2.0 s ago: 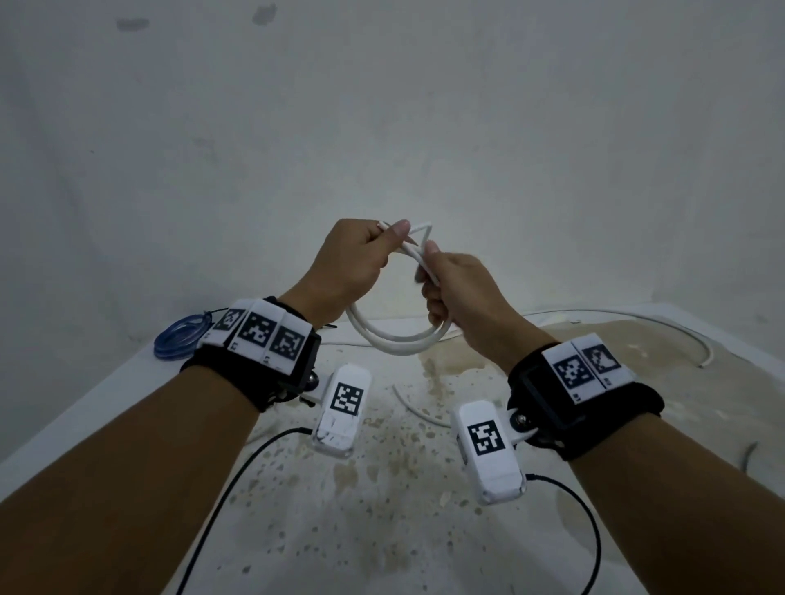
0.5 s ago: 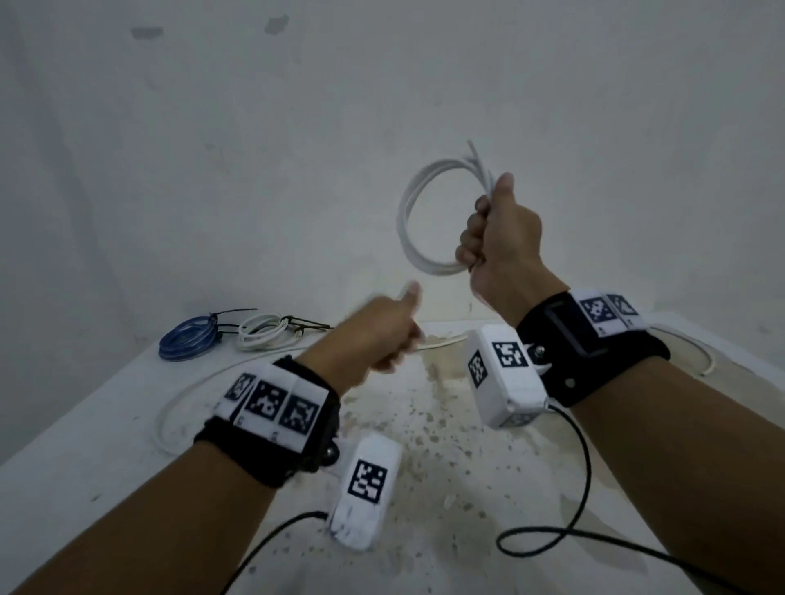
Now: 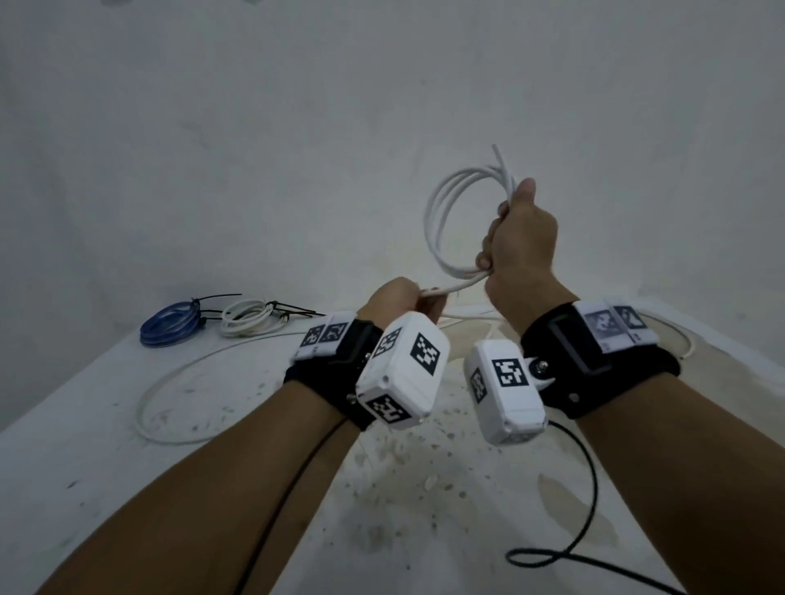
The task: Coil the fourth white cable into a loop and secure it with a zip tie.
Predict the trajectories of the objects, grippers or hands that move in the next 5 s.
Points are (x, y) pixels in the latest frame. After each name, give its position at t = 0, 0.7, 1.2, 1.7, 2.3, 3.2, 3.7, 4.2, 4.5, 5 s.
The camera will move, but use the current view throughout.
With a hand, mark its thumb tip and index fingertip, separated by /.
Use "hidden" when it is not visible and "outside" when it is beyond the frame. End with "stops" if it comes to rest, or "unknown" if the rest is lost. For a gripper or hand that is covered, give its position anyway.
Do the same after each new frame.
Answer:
white cable: (433, 221) (424, 240) (374, 266) (422, 236) (385, 272) (388, 322) (383, 327) (387, 318) (388, 331) (390, 222)
left hand: (429, 297)/(417, 281) (359, 235)/(380, 242) (347, 206)/(366, 211) (386, 297)/(390, 342) (375, 278)/(391, 280) (372, 222)/(405, 219) (391, 202)/(399, 225) (376, 186)/(385, 211) (388, 196)/(397, 220) (400, 284)/(412, 323)
right hand: (532, 181)/(502, 213) (526, 195)/(506, 225) (467, 217)/(458, 250) (522, 212)/(494, 235) (479, 221)/(462, 249) (448, 226)/(439, 260) (435, 215)/(422, 254) (428, 215)/(425, 239) (426, 211)/(397, 253) (509, 199)/(476, 229)

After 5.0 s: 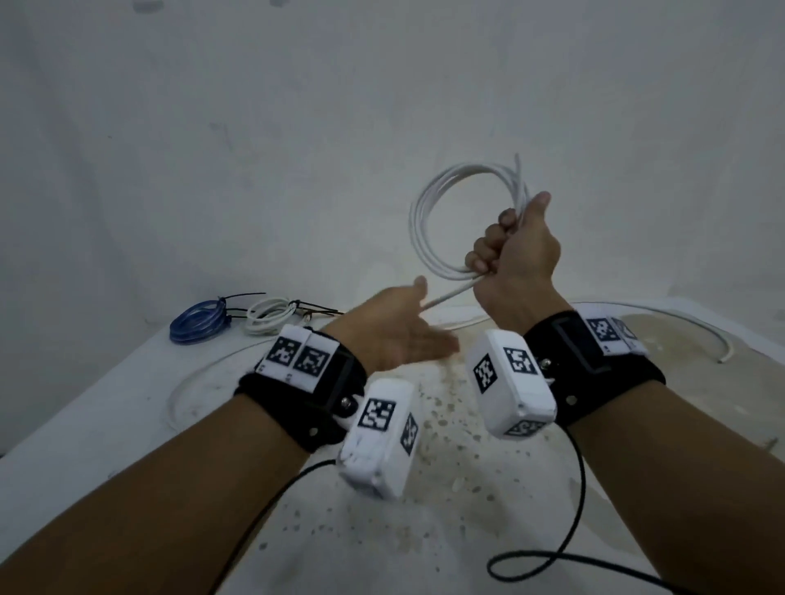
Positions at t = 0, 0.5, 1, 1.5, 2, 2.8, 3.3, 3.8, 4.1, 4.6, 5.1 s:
white cable: (420, 221) (413, 333) (408, 340) (405, 349) (402, 373) (482, 425) (578, 486) (582, 496) (576, 481) (419, 415) (387, 374)
black zip tie: hidden hidden hidden hidden outside outside outside outside (711, 364) (421, 298) (403, 278)
left hand: (429, 283)/(440, 323) (372, 227)/(388, 231) (393, 226)/(419, 219) (416, 226)/(420, 249) (411, 252)/(409, 274) (504, 303)/(496, 327) (595, 350)/(588, 373) (604, 357)/(594, 379) (602, 347)/(591, 368) (415, 305)/(413, 325) (389, 273)/(387, 298)
right hand: (543, 196)/(509, 227) (470, 227)/(462, 265) (446, 231)/(451, 272) (448, 228)/(437, 285) (435, 258)/(433, 295) (508, 301)/(502, 340) outside outside (714, 364)/(725, 370) (420, 304)/(420, 304) (391, 281)/(403, 274)

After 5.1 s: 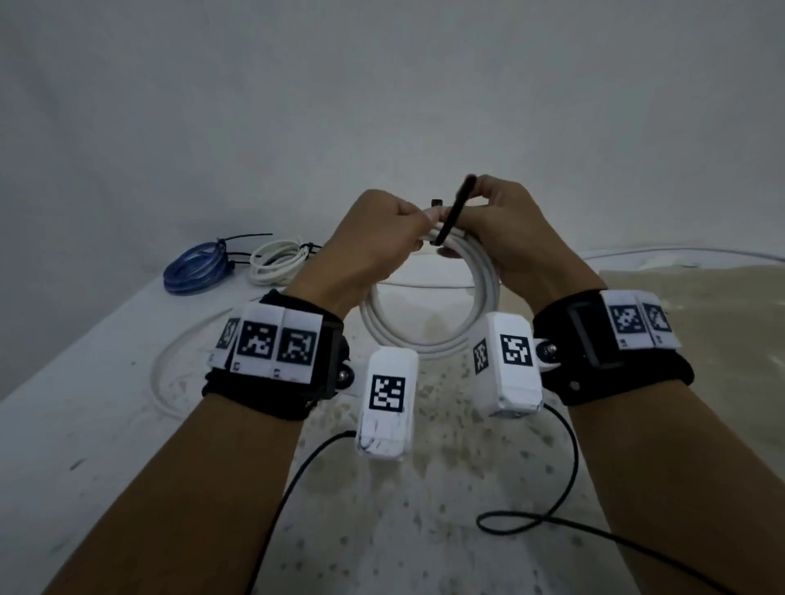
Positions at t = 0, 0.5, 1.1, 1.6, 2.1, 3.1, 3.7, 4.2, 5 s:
white cable: (427, 348) (420, 348) (404, 338) (396, 343) (397, 335) (447, 355) (452, 361) (456, 372) (437, 381)
black zip tie: (453, 213) (420, 253) (412, 241) (414, 251) (435, 242) (475, 216) (480, 218) (479, 233) (456, 235)
left hand: (434, 205)/(430, 243) (415, 212)/(416, 239) (398, 202)/(404, 223) (405, 213)/(410, 235) (428, 218)/(430, 235) (459, 219)/(468, 244) (465, 223)/(474, 245) (467, 241)/(476, 263) (444, 241)/(456, 265)
right hand: (435, 217)/(452, 207) (431, 216)/(447, 216) (418, 184)/(408, 199) (412, 208)/(404, 213) (428, 214)/(434, 228) (454, 184)/(476, 209) (465, 182)/(479, 212) (462, 202)/(481, 228) (447, 217)/(451, 230)

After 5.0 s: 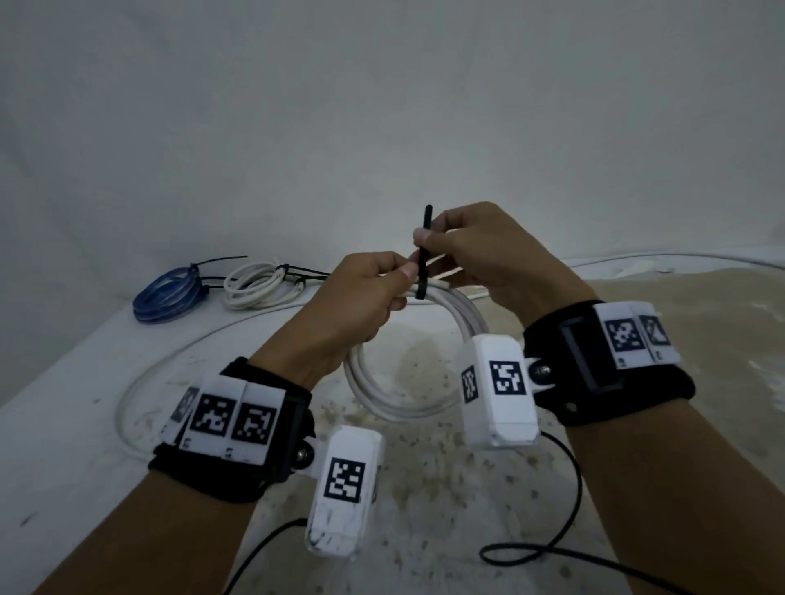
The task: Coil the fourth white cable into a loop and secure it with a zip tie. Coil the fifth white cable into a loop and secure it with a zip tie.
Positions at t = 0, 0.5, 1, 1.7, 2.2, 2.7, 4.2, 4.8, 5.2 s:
white cable: (408, 409) (402, 393) (332, 416) (244, 270) (250, 280) (244, 278) stops
black zip tie: (424, 254) (403, 235) (310, 247) (268, 232) (274, 279) (296, 257) stops
white cable: (476, 297) (476, 297) (476, 297) (476, 297) (476, 297) (476, 297) (402, 340) (386, 308) (384, 328)
left hand: (412, 261)/(426, 284) (393, 242)/(406, 263) (301, 264)/(310, 285) (173, 286)/(174, 303) (171, 305)/(175, 316) (154, 365)/(157, 362) (369, 360)/(358, 366) (358, 218)/(380, 218) (365, 239)/(387, 244)
right hand: (415, 236)/(420, 249) (395, 206)/(393, 228) (298, 265)/(290, 297) (271, 226)/(256, 227) (270, 292)/(284, 284) (229, 421)/(245, 404) (509, 208)/(472, 223) (409, 202)/(396, 190) (389, 237)/(382, 246)

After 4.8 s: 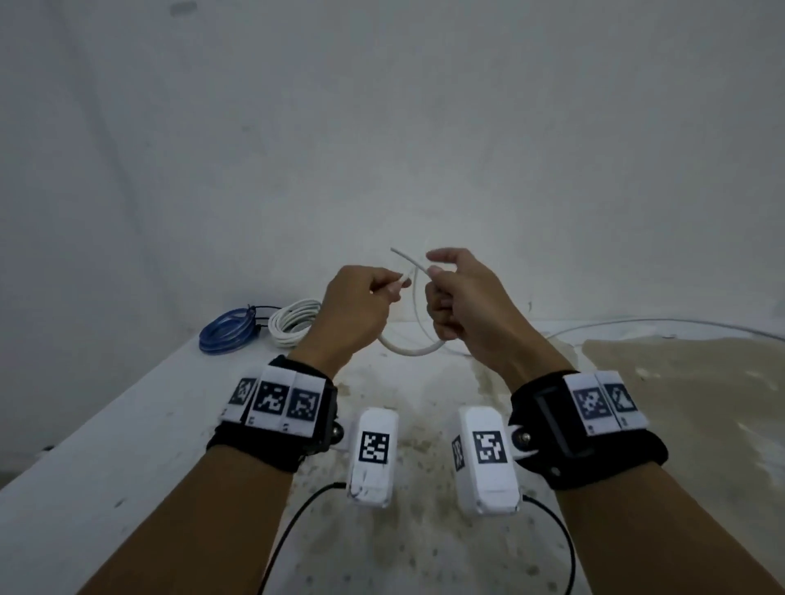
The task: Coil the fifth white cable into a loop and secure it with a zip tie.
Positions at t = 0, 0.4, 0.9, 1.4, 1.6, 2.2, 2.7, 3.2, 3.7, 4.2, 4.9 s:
white cable: (412, 352) (405, 366) (406, 368) (409, 374) (403, 376) (390, 381) (403, 378) (404, 379) (451, 297) (588, 205) (508, 313)
left hand: (396, 282)/(412, 282) (399, 297)/(416, 301) (401, 276)/(418, 289) (409, 278)/(418, 298) (410, 268)/(412, 293) (402, 274)/(399, 297) (409, 265)/(404, 290) (413, 267)/(407, 294) (426, 303)/(423, 344) (501, 242)/(511, 226) (459, 197)/(476, 208)
right hand: (435, 273)/(425, 263) (418, 296)/(412, 302) (418, 284)/(431, 257) (419, 284)/(444, 262) (413, 285)/(427, 273) (410, 288)/(409, 293) (422, 284)/(419, 310) (417, 282)/(419, 310) (499, 223)/(490, 243) (718, 108)/(682, 133) (570, 209)/(566, 237)

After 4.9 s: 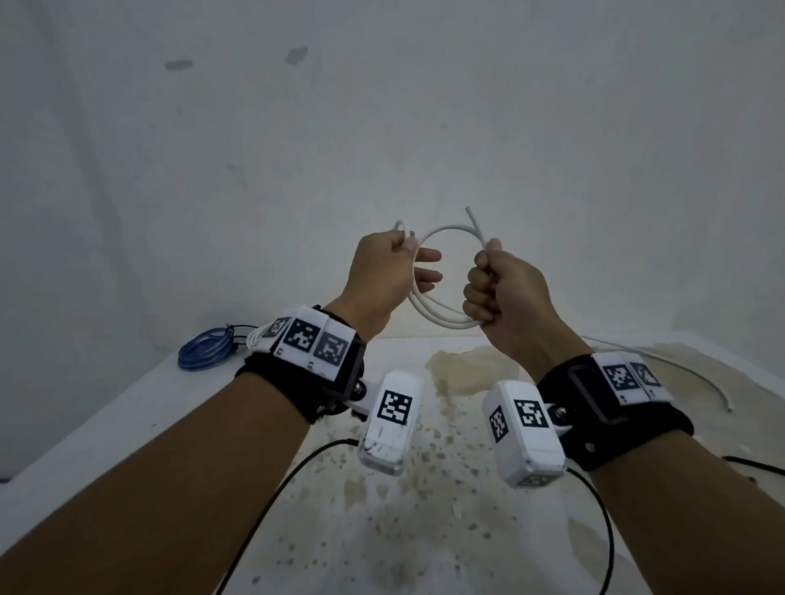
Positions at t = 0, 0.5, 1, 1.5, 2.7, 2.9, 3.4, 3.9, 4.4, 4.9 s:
white cable: (444, 321) (415, 343) (413, 351) (400, 354) (387, 357) (388, 359) (410, 298) (486, 310) (425, 342) (412, 347)
left hand: (410, 236)/(423, 244) (403, 238)/(421, 250) (398, 257)/(420, 255) (410, 243)/(414, 262) (388, 237)/(388, 263) (393, 244)/(394, 266) (421, 318)/(451, 328) (408, 322)/(416, 319) (399, 239)/(416, 245) (392, 254)/(411, 256)
right hand: (490, 247)/(486, 267) (449, 258)/(450, 286) (443, 258)/(447, 288) (440, 246)/(439, 285) (413, 268)/(394, 288) (414, 271)/(419, 290) (472, 232)/(452, 253) (551, 237)/(534, 261) (476, 266)/(472, 290) (468, 268)/(464, 293)

